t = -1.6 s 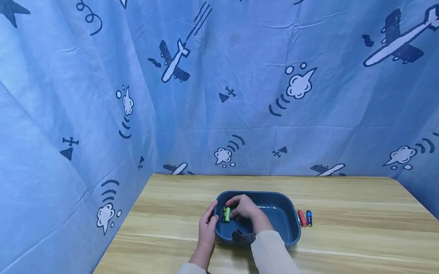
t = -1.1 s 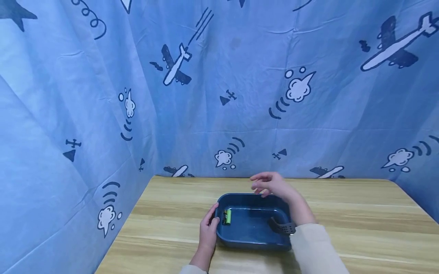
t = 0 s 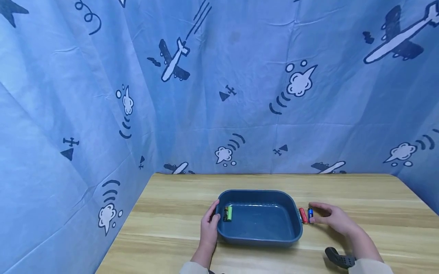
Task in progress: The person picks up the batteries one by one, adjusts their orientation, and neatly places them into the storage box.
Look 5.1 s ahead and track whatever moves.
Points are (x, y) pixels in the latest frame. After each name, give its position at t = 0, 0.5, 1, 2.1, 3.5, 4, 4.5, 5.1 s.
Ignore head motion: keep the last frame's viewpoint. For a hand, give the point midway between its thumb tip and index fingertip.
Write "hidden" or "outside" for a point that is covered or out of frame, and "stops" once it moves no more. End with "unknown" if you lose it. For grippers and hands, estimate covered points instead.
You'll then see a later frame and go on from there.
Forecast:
blue battery: (311, 215) (311, 215) (312, 213) (320, 199) (302, 193) (295, 190) (287, 188) (277, 187)
right hand: (316, 210) (314, 213) (317, 212) (324, 199) (308, 194) (300, 190) (292, 188) (283, 187)

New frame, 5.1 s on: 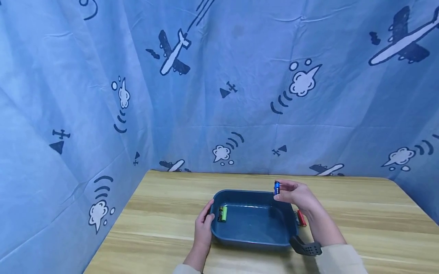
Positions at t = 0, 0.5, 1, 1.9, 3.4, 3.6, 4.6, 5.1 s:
blue battery: (276, 188) (269, 187) (266, 188) (255, 186) (235, 190) (233, 190) (222, 195) (225, 200)
right hand: (282, 188) (275, 188) (272, 187) (261, 186) (242, 190) (240, 191) (228, 195) (231, 198)

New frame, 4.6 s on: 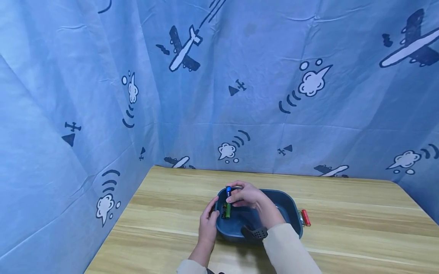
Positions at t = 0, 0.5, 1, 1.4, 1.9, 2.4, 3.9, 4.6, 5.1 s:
blue battery: (228, 193) (231, 198) (233, 203) (234, 207) (234, 209) (234, 210) stops
right hand: (234, 193) (236, 196) (238, 204) (239, 207) (240, 208) (240, 210) (305, 190) (311, 217) (312, 216)

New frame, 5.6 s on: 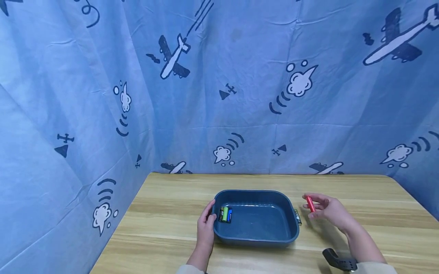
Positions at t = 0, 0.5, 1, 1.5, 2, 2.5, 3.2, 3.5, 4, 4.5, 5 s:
red battery: (311, 204) (305, 200) (299, 200) (289, 198) (283, 193) (274, 190) (261, 188) (256, 188) (249, 188) (245, 189) (242, 190)
right hand: (313, 205) (310, 200) (304, 198) (294, 197) (287, 192) (278, 188) (266, 186) (261, 187) (256, 186) (252, 187) (248, 188)

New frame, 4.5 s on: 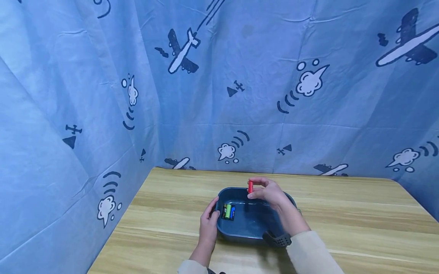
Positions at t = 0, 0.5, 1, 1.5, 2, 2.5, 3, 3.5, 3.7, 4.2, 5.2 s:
red battery: (250, 187) (247, 188) (244, 190) (240, 190) (236, 194) (238, 204) (238, 209) (237, 212) stops
right hand: (256, 186) (253, 187) (250, 189) (246, 188) (242, 193) (243, 205) (243, 210) (242, 213) (242, 214) (251, 197) (305, 216)

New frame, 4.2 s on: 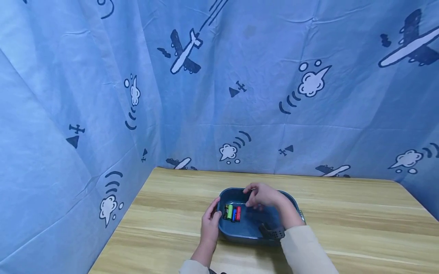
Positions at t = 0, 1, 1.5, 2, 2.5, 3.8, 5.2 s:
silver and green battery: (303, 217) (304, 217) (304, 217) (305, 213) (311, 198) (294, 183) (269, 183)
right hand: (253, 197) (307, 217) (306, 216) (309, 213) (316, 197) (299, 183) (274, 183)

